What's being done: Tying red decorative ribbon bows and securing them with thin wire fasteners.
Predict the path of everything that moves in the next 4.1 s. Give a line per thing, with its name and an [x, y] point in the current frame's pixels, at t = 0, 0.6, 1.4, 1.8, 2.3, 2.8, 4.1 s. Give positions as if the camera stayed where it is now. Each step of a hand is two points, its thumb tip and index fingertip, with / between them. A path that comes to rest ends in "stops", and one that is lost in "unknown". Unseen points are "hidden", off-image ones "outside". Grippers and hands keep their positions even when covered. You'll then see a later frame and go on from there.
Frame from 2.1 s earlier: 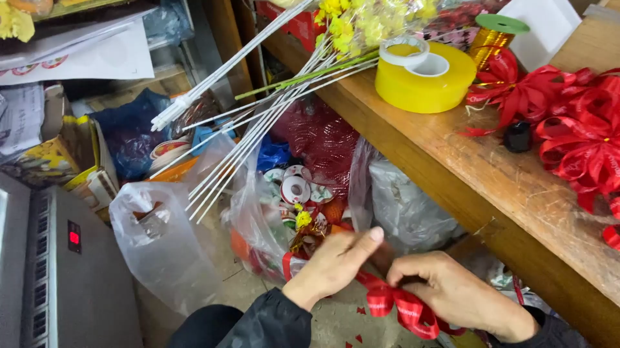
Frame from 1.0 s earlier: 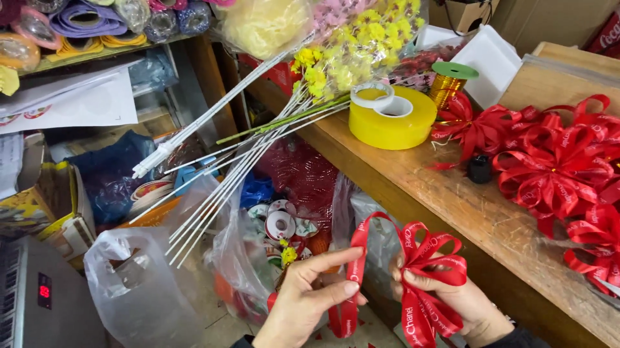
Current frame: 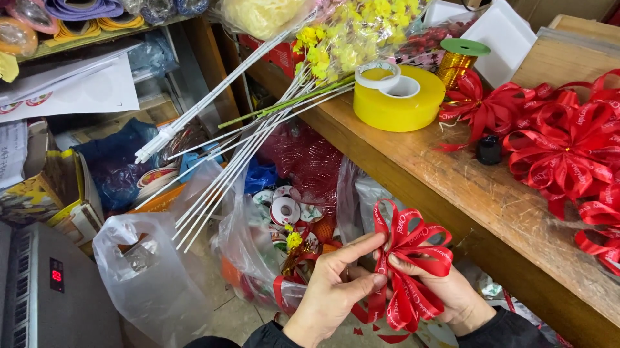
red printed ribbon bow: [404, 263] [401, 262] [401, 260] [401, 256] [429, 230] [443, 234] [390, 272]
left hand: [382, 281]/[385, 238] [383, 279]/[384, 235] [380, 277]/[385, 233] [370, 273]/[366, 220] [350, 251]/[401, 260] [281, 208]/[285, 205] [370, 276]/[371, 246]
right hand: [392, 257]/[381, 253] [391, 255]/[383, 252] [389, 253]/[384, 243] [393, 251]/[389, 242] [422, 224]/[418, 219] [436, 233]/[434, 221] [378, 266]/[369, 259]

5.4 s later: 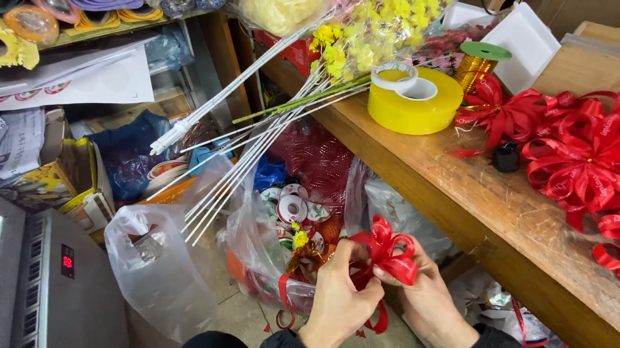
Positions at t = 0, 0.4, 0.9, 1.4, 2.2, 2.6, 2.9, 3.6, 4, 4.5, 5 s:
red printed ribbon bow: [385, 259] [388, 255] [388, 255] [372, 243] [212, 201] [205, 198] [221, 198] [257, 200] [257, 218] [267, 221] [277, 231]
gold wire twist tie: hidden hidden hidden hidden hidden hidden [311, 220] [366, 176] [329, 207] [332, 227] [311, 219]
left hand: [375, 278]/[367, 260] [381, 275]/[370, 265] [373, 269]/[370, 270] [352, 261]/[353, 256] [205, 209]/[202, 209] [202, 208]/[197, 207] [216, 206]/[211, 208] [258, 207]/[252, 209] [260, 219]/[258, 217] [268, 225]/[266, 222] [280, 231]/[282, 227]
right hand: [373, 272]/[382, 239] [379, 266]/[393, 243] [377, 264]/[392, 239] [367, 260]/[372, 230] [295, 253]/[294, 256] [280, 267]/[279, 269] [309, 226]/[308, 233] [379, 168]/[374, 174] [339, 219]/[334, 223] [340, 226]/[333, 232] [329, 220]/[316, 221]

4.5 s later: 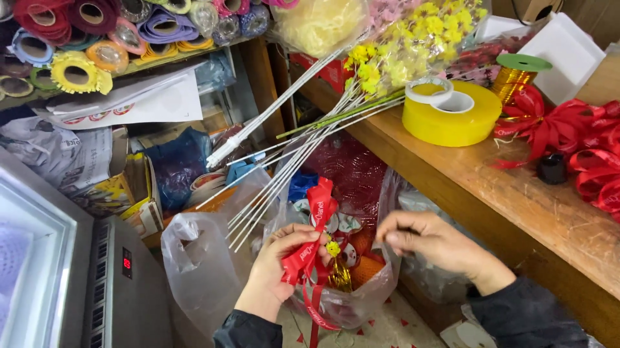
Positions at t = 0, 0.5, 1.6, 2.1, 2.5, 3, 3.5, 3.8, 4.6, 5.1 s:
red printed ribbon bow: [314, 232] [324, 242] [350, 252] [342, 233] [338, 232] [337, 242] [354, 254] [363, 273] [387, 247] [390, 274]
gold wire twist tie: [378, 239] [360, 230] [348, 249] [344, 243] [350, 237] [357, 231] [376, 232] [373, 252] [404, 211] [403, 215]
left hand: [315, 236]/[313, 233] [327, 241]/[328, 238] [338, 255]/[342, 248] [331, 246]/[336, 240] [332, 243]/[337, 236] [338, 237]/[340, 227] [359, 250]/[361, 241] [368, 264]/[372, 256] [387, 260]/[382, 251] [393, 261]/[384, 254]
right hand: [386, 238]/[379, 244] [379, 232]/[365, 233] [350, 271]/[343, 272] [359, 253]/[353, 247] [374, 247]/[368, 242] [393, 233]/[381, 221] [369, 253]/[366, 244] [375, 270]/[370, 269] [392, 233]/[393, 237] [393, 236]/[390, 233]

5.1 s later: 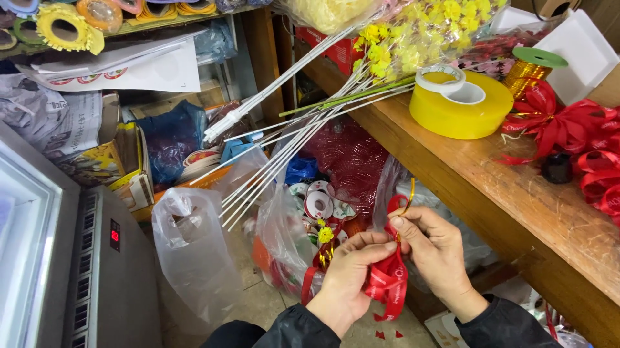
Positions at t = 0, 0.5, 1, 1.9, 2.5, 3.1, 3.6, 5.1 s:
red printed ribbon bow: [389, 259] [403, 257] [400, 239] [384, 251] [382, 253] [384, 242] [397, 246] [402, 248]
gold wire twist tie: [408, 201] [418, 203] [431, 197] [409, 228] [394, 251] [394, 249] [395, 248] [399, 248]
left hand: [394, 246]/[385, 239] [396, 245]/[388, 233] [394, 251]/[394, 246] [396, 251]/[374, 243] [390, 253]/[375, 233] [377, 238]/[367, 235] [387, 239]/[389, 241] [373, 237]/[373, 225]
right hand: [396, 222]/[393, 219] [401, 226]/[396, 223] [413, 216]/[413, 219] [400, 246]/[402, 253] [402, 257]/[401, 248] [382, 266]/[380, 245] [406, 241]/[396, 235] [427, 236]/[424, 221]

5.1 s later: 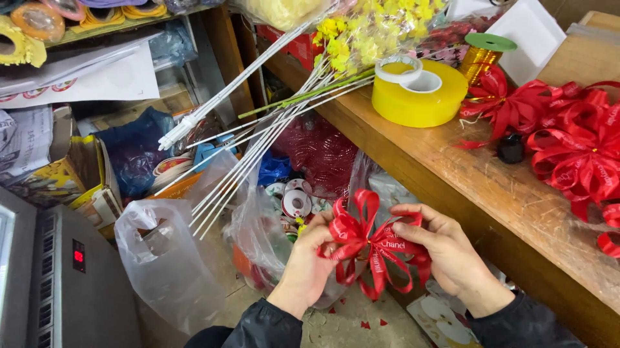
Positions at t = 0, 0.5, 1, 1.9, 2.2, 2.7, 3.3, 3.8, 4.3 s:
red printed ribbon bow: [372, 242] [375, 246] [387, 239] [395, 240] [379, 238] [369, 230] [375, 234] [375, 230] [418, 191]
gold wire twist tie: [369, 242] [378, 239] [387, 236] [395, 238] [377, 237] [369, 229] [375, 233] [375, 229] [418, 189]
left hand: [341, 233]/[342, 222] [361, 230]/[360, 227] [372, 236]/[367, 225] [379, 242]/[380, 242] [380, 244]/[378, 239] [371, 236]/[370, 239] [375, 241]/[373, 237] [373, 238]/[371, 229] [368, 264]/[370, 246]
right hand: [395, 228]/[392, 212] [400, 220]/[383, 210] [405, 209]/[399, 213] [404, 204]/[402, 212] [414, 210]/[391, 194] [400, 228]/[390, 193] [403, 230]/[400, 192] [393, 231]/[395, 207] [448, 193]/[447, 188]

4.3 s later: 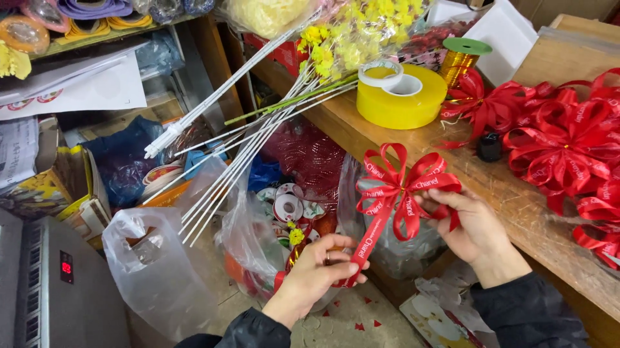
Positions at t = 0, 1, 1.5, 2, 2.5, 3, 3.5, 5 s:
red printed ribbon bow: [403, 191] [297, 206] [313, 225] [300, 228] [307, 231] [320, 229] [328, 234] [310, 218]
red-handled scissors: hidden outside outside [524, 302] [359, 274] [366, 275] [367, 276] [356, 263]
left hand: [356, 266]/[358, 247] [286, 220]/[280, 187] [291, 217]/[287, 193] [299, 228]/[290, 189] [318, 250]/[315, 197] [333, 248]/[323, 196] [336, 249]/[327, 197] [324, 224]/[316, 190]
right hand: [432, 193]/[431, 188] outside outside unknown

